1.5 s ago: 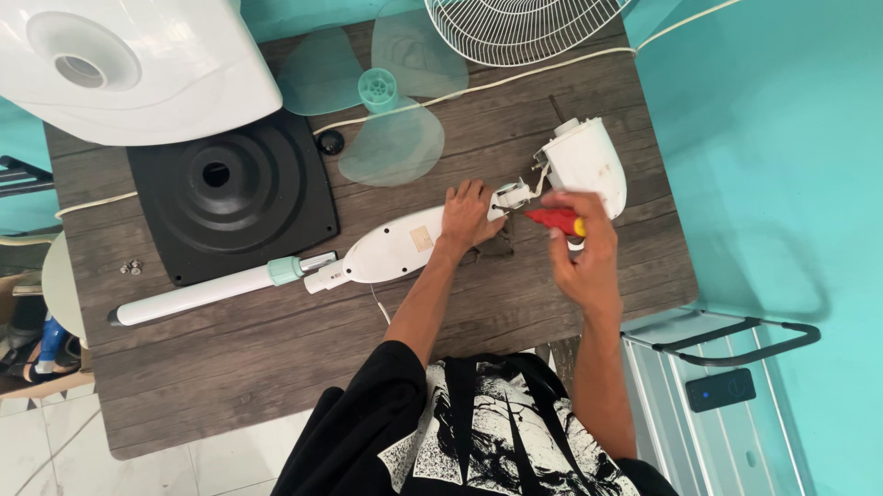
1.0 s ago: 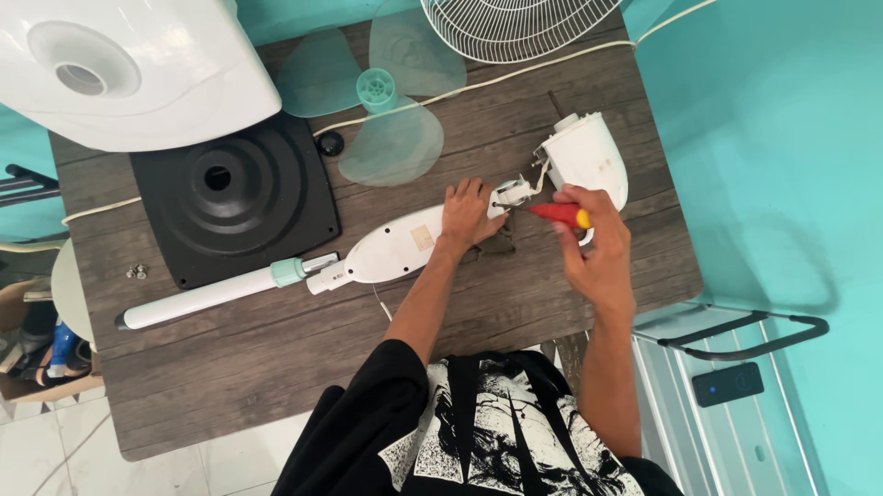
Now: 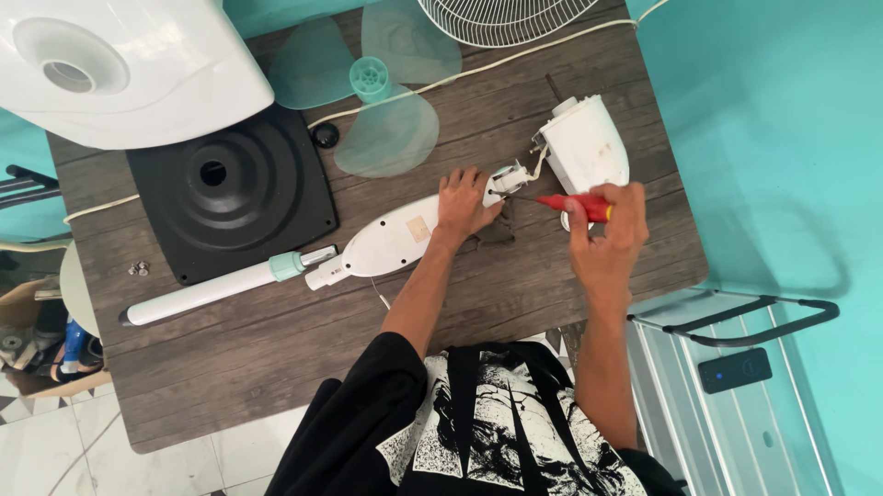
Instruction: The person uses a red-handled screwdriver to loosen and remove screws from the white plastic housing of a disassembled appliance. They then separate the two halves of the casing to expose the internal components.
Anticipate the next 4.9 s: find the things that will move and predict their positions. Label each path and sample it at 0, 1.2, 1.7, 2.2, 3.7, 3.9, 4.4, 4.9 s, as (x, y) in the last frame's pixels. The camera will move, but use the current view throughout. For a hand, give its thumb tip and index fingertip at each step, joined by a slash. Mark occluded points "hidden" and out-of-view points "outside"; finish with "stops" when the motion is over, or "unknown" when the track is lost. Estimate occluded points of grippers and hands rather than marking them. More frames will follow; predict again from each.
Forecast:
red-handled screwdriver with yellow cap: (560, 203) (566, 203) (548, 207) (485, 279) (375, 295) (370, 298) (370, 293) (351, 284)
left hand: (499, 205)/(488, 176) (487, 219)/(471, 167) (408, 268)/(377, 220) (402, 271)/(373, 224) (390, 270)/(361, 222) stops
right hand: (570, 196)/(592, 191) (574, 185)/(616, 200) (549, 204)/(572, 193) (499, 277)/(522, 269) (363, 284)/(384, 287) (357, 281)/(380, 293) (354, 288)/(382, 279) (360, 287)/(355, 280)

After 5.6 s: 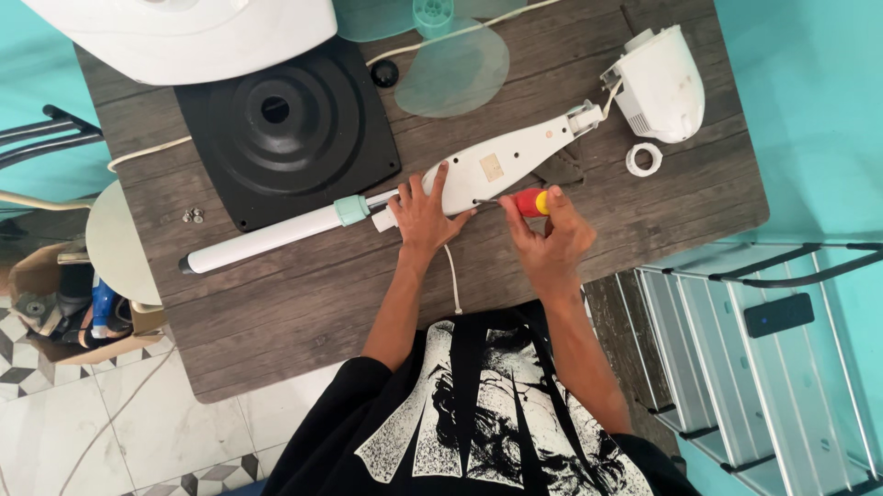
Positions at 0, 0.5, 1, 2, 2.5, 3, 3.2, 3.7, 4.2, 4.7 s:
right hand: (502, 197)/(554, 185) (514, 211)/(543, 189) (522, 211)/(535, 187) (501, 214)/(527, 202) (519, 206)/(528, 196) (512, 214)/(534, 194) (502, 205)/(531, 181) (502, 200)/(550, 185) (508, 208)/(550, 194) (523, 221)/(528, 180)

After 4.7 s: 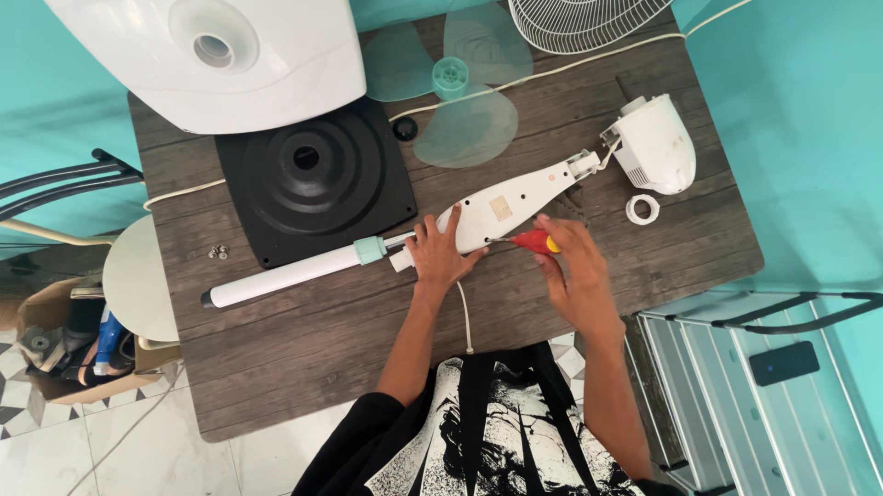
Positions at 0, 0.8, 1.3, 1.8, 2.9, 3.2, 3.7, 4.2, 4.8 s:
right hand: (533, 255)/(538, 217) (530, 259)/(533, 216) (519, 237)/(561, 222) (528, 252)/(549, 218) (523, 234)/(567, 228) (527, 238)/(550, 228) (529, 252)/(554, 238) (531, 263)/(551, 239) (531, 260)/(548, 238)

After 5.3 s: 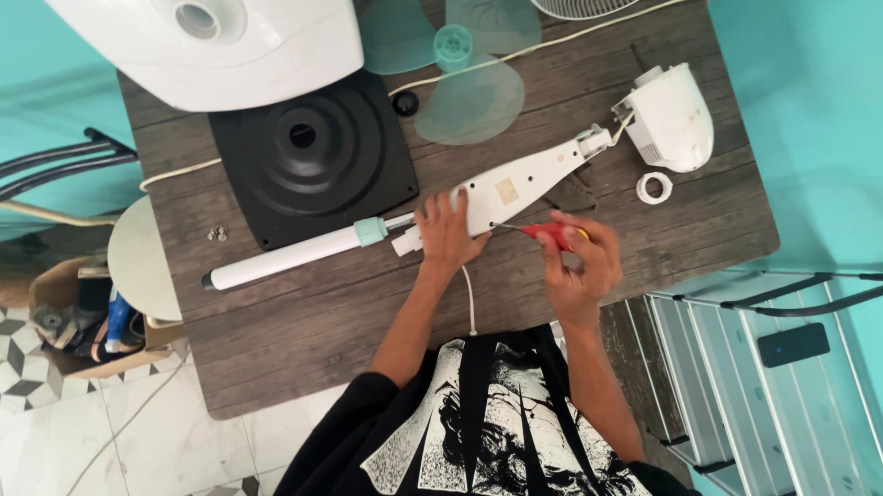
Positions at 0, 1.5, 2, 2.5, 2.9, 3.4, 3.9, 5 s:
red-handled screwdriver with yellow cap: (542, 233) (538, 246) (532, 235) (530, 236) (538, 239) (540, 236) (540, 251) (546, 243)
left hand: (489, 237)/(462, 190) (492, 236)/(492, 178) stops
right hand: (540, 233)/(566, 234) (532, 248)/(566, 237) (547, 249)/(558, 225) (523, 227)/(542, 200) (543, 255)/(565, 209) (524, 229)/(564, 215) (530, 245)/(555, 213) (554, 252)/(578, 208)

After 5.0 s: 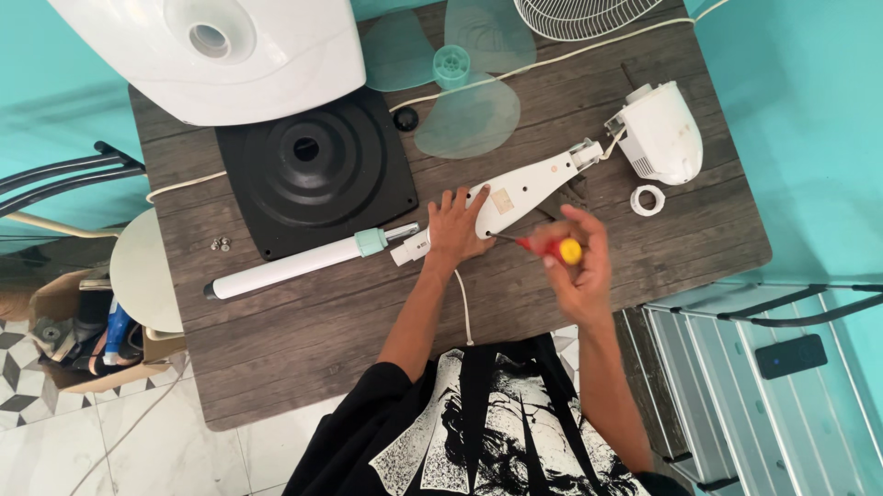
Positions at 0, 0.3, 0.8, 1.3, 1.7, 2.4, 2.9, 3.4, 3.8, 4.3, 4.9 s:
red-handled screwdriver with yellow cap: (537, 244) (523, 255) (537, 261) (534, 236) (529, 262) (536, 253) (539, 237) (566, 252) (588, 242) (548, 245) (527, 245)
left hand: (490, 242)/(486, 186) (490, 245)/(487, 187) (491, 241)/(489, 185) (492, 241)/(489, 186) (489, 243)/(489, 187) (488, 241)/(489, 186) (492, 242)/(488, 185) (492, 239)/(487, 184) (493, 244)/(487, 182) (465, 252)/(438, 208) (465, 252)/(437, 208)
right hand: (545, 253)/(567, 210) (513, 257)/(543, 219) (527, 261)/(528, 224) (541, 240)/(567, 213) (527, 257)/(537, 242) (519, 241)/(545, 237) (536, 249)/(566, 219) (588, 262)/(608, 258) (633, 251)/(660, 249) (591, 250)/(619, 243) (568, 247)/(592, 237)

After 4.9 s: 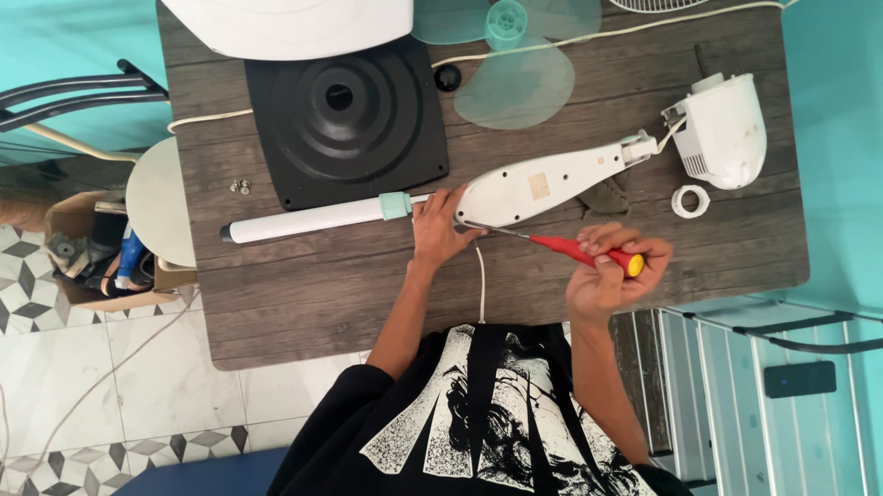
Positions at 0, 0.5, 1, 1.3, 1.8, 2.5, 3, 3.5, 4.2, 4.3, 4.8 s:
red-handled screwdriver with yellow cap: (559, 244) (597, 224) (602, 219) (612, 225) (624, 243) (574, 246) (556, 242) (548, 240) stops
white plastic housing cover: (535, 186) (535, 186) (535, 186) (535, 186) (535, 186) (535, 186) (535, 186) (532, 189) (528, 182) (527, 180) (518, 151)
left hand: (485, 236)/(464, 186) (486, 236)/(465, 186) (485, 237)/(466, 186) (486, 235)/(466, 184) (486, 237)/(463, 184) (484, 236)/(460, 183) (481, 236)/(460, 183) (479, 236)/(459, 181) (478, 232)/(456, 177) (478, 230)/(454, 178) (466, 203)/(442, 151)
right hand: (603, 253)/(632, 247) (647, 239)/(678, 244) (649, 237)/(683, 238) (663, 240)/(696, 249) (676, 233)/(700, 231) (640, 238)/(638, 240) (587, 233)/(601, 227) (579, 231)/(597, 225) (583, 185)/(583, 188) (584, 182)/(582, 186) (571, 157)/(584, 155)

